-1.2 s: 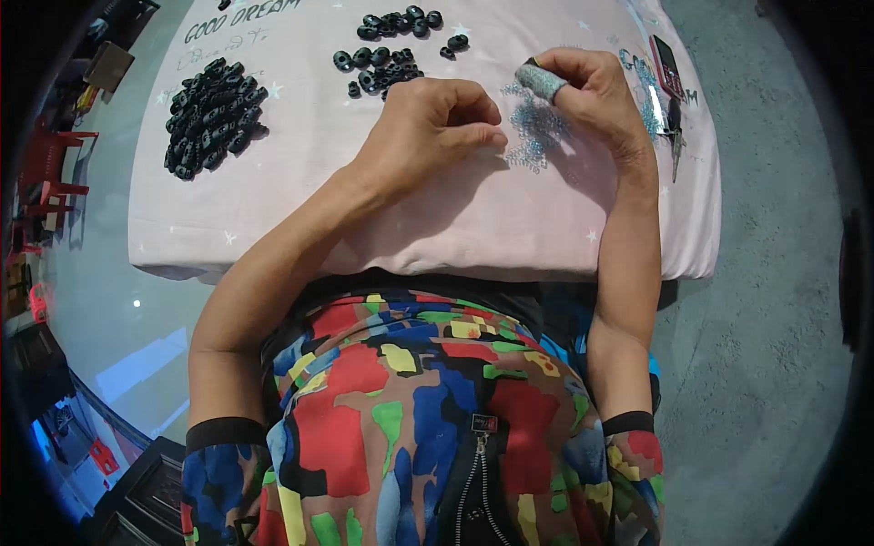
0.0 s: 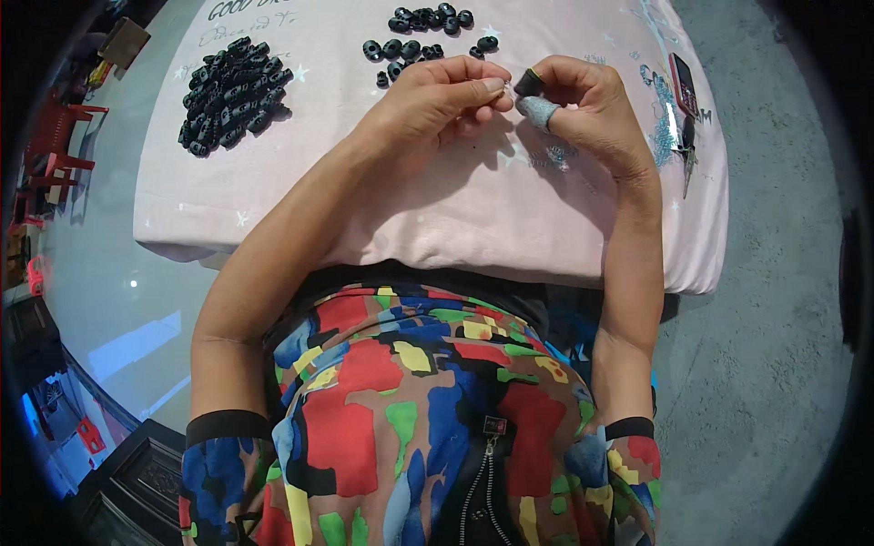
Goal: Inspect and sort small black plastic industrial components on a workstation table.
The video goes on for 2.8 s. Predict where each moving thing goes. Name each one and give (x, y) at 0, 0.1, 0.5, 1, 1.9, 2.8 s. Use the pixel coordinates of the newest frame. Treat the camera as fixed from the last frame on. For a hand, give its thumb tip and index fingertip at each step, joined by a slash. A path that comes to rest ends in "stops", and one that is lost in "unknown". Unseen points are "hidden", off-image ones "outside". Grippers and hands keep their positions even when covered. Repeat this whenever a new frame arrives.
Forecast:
black oval plastic housing: hidden hidden hidden hidden (455, 52) (431, 61)
left hand: (499, 81)/(509, 78) (496, 85)/(504, 81) (503, 96)/(502, 86) (425, 78)/(419, 68) (461, 65)/(464, 46) (421, 68)/(433, 51)
right hand: (537, 107)/(525, 94) (551, 119)/(541, 106) (534, 111)/(507, 93) (508, 68)/(501, 60) (509, 44)/(496, 34) (479, 57)/(457, 30)

